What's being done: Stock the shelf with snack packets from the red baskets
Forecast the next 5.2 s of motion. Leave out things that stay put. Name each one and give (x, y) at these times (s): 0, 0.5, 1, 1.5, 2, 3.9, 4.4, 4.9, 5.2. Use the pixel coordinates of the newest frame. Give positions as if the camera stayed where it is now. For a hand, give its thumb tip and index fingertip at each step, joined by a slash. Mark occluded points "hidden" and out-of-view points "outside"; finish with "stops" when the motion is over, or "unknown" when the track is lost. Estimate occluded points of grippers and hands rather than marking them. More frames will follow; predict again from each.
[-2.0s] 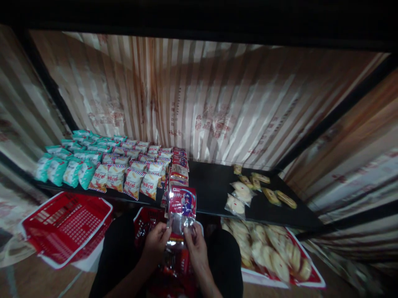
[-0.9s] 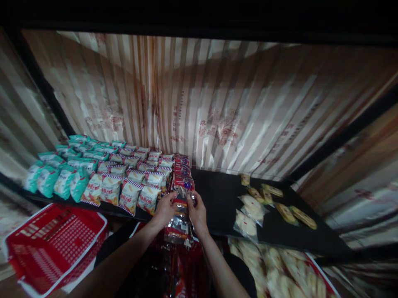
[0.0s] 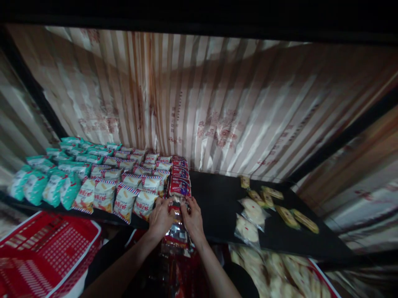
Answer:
red and silver snack packet: (177, 219) (178, 231) (179, 232) (178, 231) (177, 237) (183, 241) stops
left hand: (171, 209)/(172, 200) (162, 224)/(168, 216) (171, 225)/(170, 209) (169, 225)/(169, 210) (158, 238)/(163, 226) unknown
right hand: (183, 203)/(185, 198) (189, 211)/(191, 203) (173, 200)/(176, 190) (172, 199)/(175, 190) (193, 208)/(195, 200) (211, 211)/(212, 209) (213, 203)/(212, 208) (209, 202)/(209, 204) (208, 197)/(207, 199)

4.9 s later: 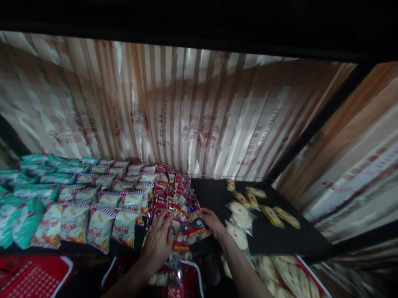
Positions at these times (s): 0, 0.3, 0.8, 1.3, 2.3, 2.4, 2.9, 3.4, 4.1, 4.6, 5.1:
red and silver snack packet: (196, 223) (195, 224) (190, 221) (181, 218) hidden hidden hidden hidden hidden hidden hidden
red and silver snack packet: hidden hidden hidden hidden hidden (171, 178) (168, 178) (164, 178) (162, 177) (163, 177) (165, 178)
left hand: (169, 231)/(174, 217) (174, 227)/(177, 212) (173, 232)/(176, 215) (171, 232)/(172, 216) (166, 225)/(171, 217) (165, 224)/(169, 216) (160, 219)/(166, 212) (159, 219)/(165, 211) (163, 208)/(168, 200) (160, 210)/(165, 204) (160, 211)/(164, 206)
right hand: (196, 211)/(197, 213) (194, 206)/(194, 208) (192, 205)/(191, 209) (178, 206)/(179, 196) unknown

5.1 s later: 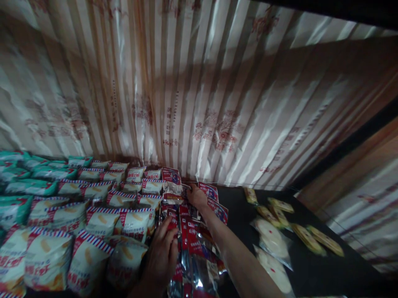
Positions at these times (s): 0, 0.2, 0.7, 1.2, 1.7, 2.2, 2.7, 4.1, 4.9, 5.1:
red and silver snack packet: (218, 215) (218, 215) (218, 215) (218, 215) (218, 215) (218, 215) (218, 215) (209, 218) (207, 217) (211, 218)
right hand: (189, 190)/(190, 186) (186, 189)/(189, 184) (186, 191)/(183, 183) (189, 183)/(186, 185) (187, 181)/(185, 180) (185, 188)/(186, 183) (180, 190)/(180, 184) (206, 202)/(209, 196) (208, 221)/(219, 207) (212, 220)/(220, 209)

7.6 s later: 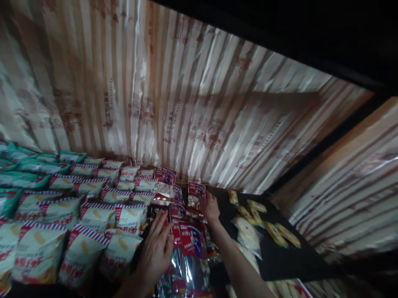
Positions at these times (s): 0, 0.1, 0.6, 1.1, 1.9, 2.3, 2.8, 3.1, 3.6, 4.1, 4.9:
red and silver snack packet: (196, 198) (197, 198) (204, 200) (210, 193) (164, 212) (163, 210) (160, 208) (160, 208) (160, 208) hidden hidden
red and silver snack packet: hidden hidden hidden hidden hidden hidden (193, 254) (196, 259) (211, 256) (170, 232) (162, 238)
left hand: (169, 233)/(175, 222) (177, 226)/(182, 217) (198, 203)/(200, 204) (203, 196)/(205, 194) (166, 241)/(169, 220) (164, 227)/(168, 218) (178, 261)/(176, 241) (177, 268)/(175, 245) (178, 261)/(174, 241) (158, 278)/(159, 249) (160, 294)/(166, 270)
right hand: (200, 196)/(205, 191) (204, 200)/(210, 196) (205, 202)/(206, 201) (211, 193)/(212, 191) (174, 214)/(173, 203) (174, 216)/(171, 208) (202, 239)/(202, 229) (197, 245)/(198, 227) (219, 236)/(213, 239) (181, 213)/(176, 214) (193, 225)/(197, 213)

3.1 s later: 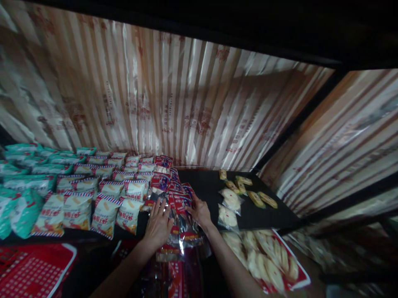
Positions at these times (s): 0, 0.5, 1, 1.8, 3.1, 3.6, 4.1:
red and silver snack packet: (188, 217) (198, 212) (167, 199) (159, 199) (159, 205) hidden hidden
red and silver snack packet: hidden hidden hidden (187, 199) (187, 199) (157, 205) (156, 207)
left hand: (171, 219)/(171, 207) (172, 214)/(170, 204) (157, 221)/(158, 206) (159, 230)/(163, 218) (167, 237)/(167, 220) (152, 239)/(152, 220) (152, 237)/(152, 219)
right hand: (189, 207)/(190, 196) (203, 199)/(200, 202) (175, 185)/(171, 187) (185, 194)/(189, 186) (191, 198)/(193, 195) (162, 203)/(170, 189) (166, 203)/(170, 193)

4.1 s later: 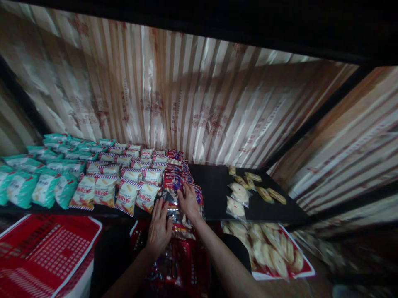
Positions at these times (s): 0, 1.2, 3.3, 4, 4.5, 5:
red and silver snack packet: (172, 192) (175, 193) (175, 183) (174, 194) (174, 194) (167, 202)
red and silver snack packet: hidden (202, 210) hidden (191, 190) (203, 203) (207, 212)
left hand: (168, 217)/(169, 202) (193, 241)/(200, 230) (179, 192)/(181, 182) (191, 220)/(198, 212) (185, 224)/(191, 216) (170, 224)/(167, 208)
right hand: (180, 190)/(183, 182) (210, 220)/(219, 213) (185, 162)/(185, 157) (197, 193)/(200, 186) (209, 205)/(212, 197) (211, 217)/(218, 208)

